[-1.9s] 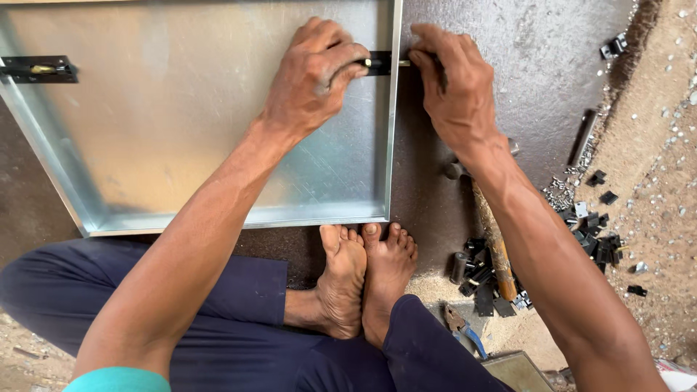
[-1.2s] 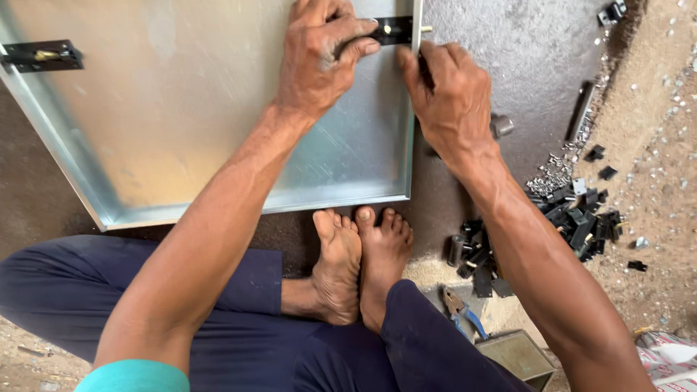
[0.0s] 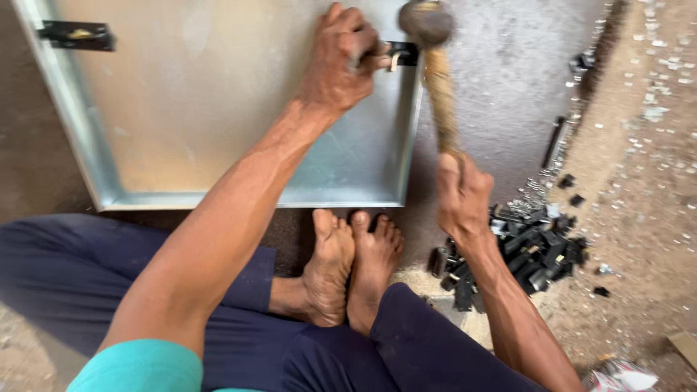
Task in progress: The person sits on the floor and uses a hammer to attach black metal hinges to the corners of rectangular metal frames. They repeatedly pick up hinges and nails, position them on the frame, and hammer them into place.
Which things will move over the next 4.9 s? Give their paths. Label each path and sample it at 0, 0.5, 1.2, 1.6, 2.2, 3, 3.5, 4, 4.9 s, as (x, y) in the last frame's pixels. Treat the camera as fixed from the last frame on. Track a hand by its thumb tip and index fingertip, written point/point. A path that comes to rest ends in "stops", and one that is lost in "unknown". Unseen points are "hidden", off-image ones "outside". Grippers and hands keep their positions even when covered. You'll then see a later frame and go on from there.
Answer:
wooden-handled hammer: (440, 103) (506, 189) (522, 215) (501, 183) (565, 140) (529, 171) (530, 180) (500, 180) (480, 120)
thick steel cylinder tool: (437, 261) (437, 261) (437, 261) (437, 261) (437, 261) hidden hidden outside (436, 25)
thin steel rod: (553, 142) (553, 142) (479, 72) (431, 28) (429, 32) (486, 211) stops
small metal punch: (362, 60) hidden hidden (384, 46) (391, 54) hidden hidden hidden hidden
left hand: (386, 54)/(380, 52) (427, 71)/(446, 56) (461, 19)/(458, 20) (426, 35)/(440, 7) (421, 37)/(433, 21) (441, 250)/(444, 245) (447, 247)/(452, 244) (441, 29)/(450, 0) (421, 35)/(431, 9)
right hand: (449, 159)/(447, 182) (486, 232)/(471, 252) (498, 254)/(481, 272) (496, 223)/(477, 246) (519, 203)/(494, 218) (515, 218)/(493, 241) (521, 220)/(506, 246) (497, 228)/(479, 251) (507, 176)/(482, 198)

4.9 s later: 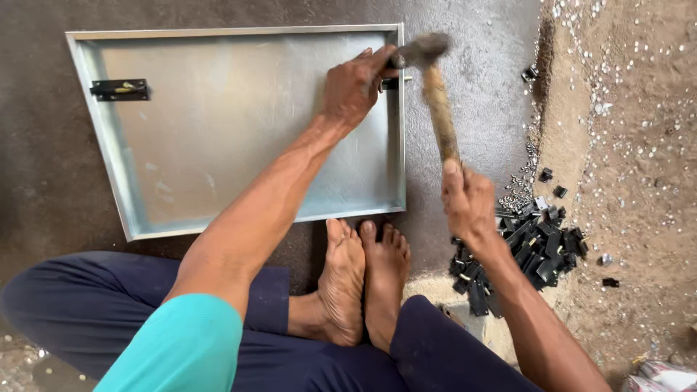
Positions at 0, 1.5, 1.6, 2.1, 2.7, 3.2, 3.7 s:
shallow metal tray with two latches: (245, 125) (269, 165) (259, 158) (272, 147) (259, 126) (252, 113) (254, 144)
wooden-handled hammer: (441, 118) (478, 241) stops
black latch with brass bolt: (387, 83) (436, 124) (445, 115) (403, 121) hidden hidden (360, 96)
thick steel cylinder tool: (395, 60) (490, 175) stops
small metal punch: hidden (292, 258) (277, 245) (309, 243) (279, 185) (286, 218) (292, 240)
left hand: (383, 65)/(387, 45) (321, 254)/(318, 244) (319, 239)/(317, 233) (345, 228)/(329, 231) (317, 179)/(312, 191) (298, 153)/(286, 174) (320, 226)/(309, 225)
right hand: (476, 162)/(461, 188) (471, 196)/(476, 187) (422, 167)/(426, 156) (465, 214)/(475, 202) (406, 93)/(406, 85) (375, 116)/(375, 113) (466, 244)/(488, 225)

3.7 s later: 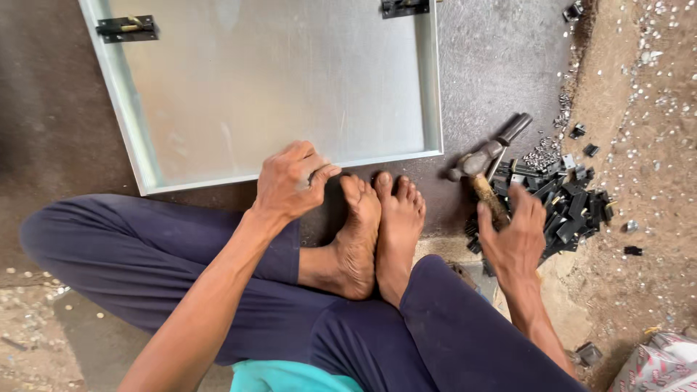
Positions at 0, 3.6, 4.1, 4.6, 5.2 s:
shallow metal tray with two latches: (278, 71) (288, 69) (288, 69) (278, 65) (117, 124)
wooden-handled hammer: (491, 205) (525, 79) (438, 117) (504, 99) (464, 124)
black latch with brass bolt: (405, 7) (419, 10) (419, 10) (432, 4) (267, 80)
right hand: (485, 206)/(511, 188) (484, 136)/(471, 162) (456, 167)/(447, 182) (490, 149)/(506, 144) (298, 203)/(289, 187)

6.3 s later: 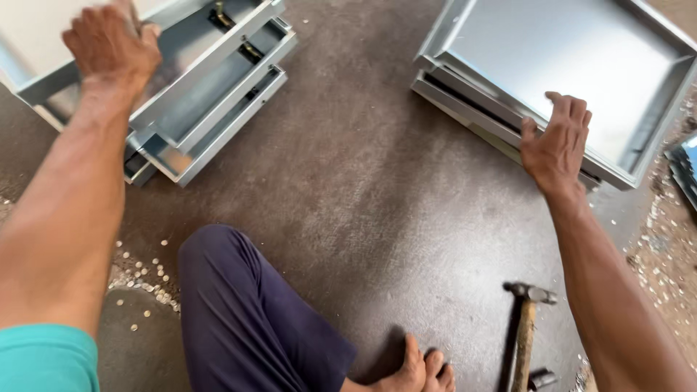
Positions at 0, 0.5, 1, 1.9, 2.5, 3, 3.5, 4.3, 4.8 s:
shallow metal tray with two latches: (54, 27) (219, 14) hidden hidden hidden hidden hidden hidden hidden
shallow metal tray: (566, 71) (619, 118) (658, 108) (456, 245) (437, 252) (437, 252) (435, 244) (444, 220) (440, 230)
wooden-handled hammer: (525, 343) (525, 343) (525, 343) (540, 357) (550, 356) stops
black latch with brass bolt: hidden hidden hidden hidden hidden (550, 311) (541, 321) (561, 298) (559, 296)
small metal punch: hidden hidden hidden (446, 316) (444, 296) (443, 279) (427, 313) (459, 281) (454, 277)
left hand: (156, 22)/(116, 10) (345, 117)/(339, 110) (560, 151)/(551, 140) (467, 341)/(447, 324) outside (457, 286)/(467, 270) (438, 310)/(448, 294) (471, 286)/(478, 283) (472, 288)/(474, 281)
right hand: (530, 120)/(547, 103) (580, 163)/(571, 162) (637, 145)/(631, 135) outside outside outside (504, 347)/(504, 341) (504, 301)/(505, 294) (494, 301)/(496, 305)

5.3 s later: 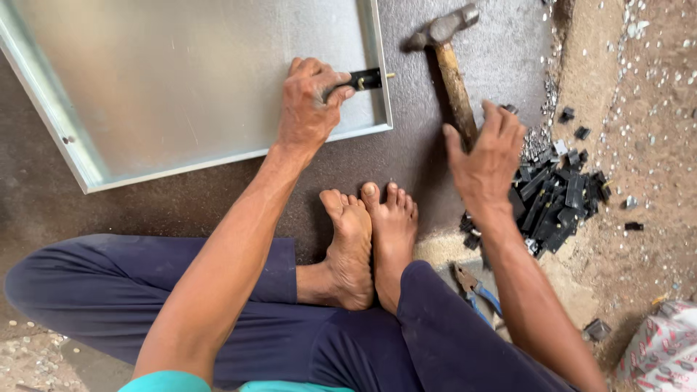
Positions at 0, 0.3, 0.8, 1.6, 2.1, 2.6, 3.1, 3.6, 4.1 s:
wooden-handled hammer: (457, 96) (460, 104) (407, 119) (584, 128) (605, 182) (460, 176) (442, 151) (480, 245) (473, 258)
black latch with brass bolt: (362, 81) (355, 87) (360, 92) (372, 117) stops
thick steel cylinder tool: (509, 111) (509, 111) (509, 111) (509, 111) (479, 111) (512, 176) (512, 176) (512, 176) (525, 124)
thin steel rod: (493, 157) (493, 157) (493, 157) (486, 171) (449, 126) (379, 61) (368, 89) (429, 136) (456, 174)
small metal punch: (327, 94) (320, 95) (341, 90) hidden hidden (342, 93) hidden hidden hidden
left hand: (352, 88)/(348, 79) (354, 92)/(346, 87) (357, 90)/(350, 89) (479, 197)/(484, 197) (455, 146)/(463, 142) (378, 71)/(383, 55) (373, 85)/(383, 72) (440, 135)/(437, 117) (533, 138)/(535, 109)
right hand: (444, 122)/(472, 107) (459, 155)/(467, 151) (420, 167)/(425, 189) (550, 202)/(520, 217) (573, 254)/(541, 253) (470, 227)/(460, 245) (457, 213)/(458, 221) (471, 304)/(477, 290) (477, 300)/(469, 302)

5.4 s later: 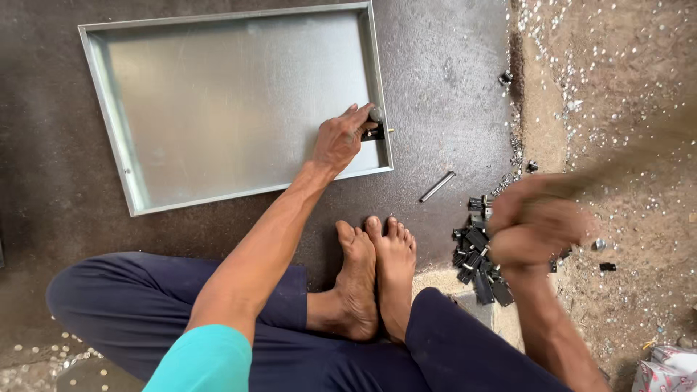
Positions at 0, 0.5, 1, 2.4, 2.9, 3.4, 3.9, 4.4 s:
wooden-handled hammer: (621, 163) (470, 217) (488, 242) (477, 235) (426, 186) (419, 172) stops
thick steel cylinder tool: (376, 114) (421, 234) stops
left hand: (365, 122)/(373, 107) (371, 144)/(367, 128) (383, 190)/(361, 137) (348, 178)/(337, 170) (349, 177)/(341, 170) (349, 174)/(342, 166) (349, 176)/(342, 166) (362, 95)/(349, 91)
right hand: (487, 210)/(469, 213) (472, 256)/(484, 266) (494, 165)/(498, 160) (473, 255)/(495, 239) (438, 226)/(436, 231) (427, 215)/(425, 233) (423, 214)/(423, 230) (426, 207)/(426, 224)

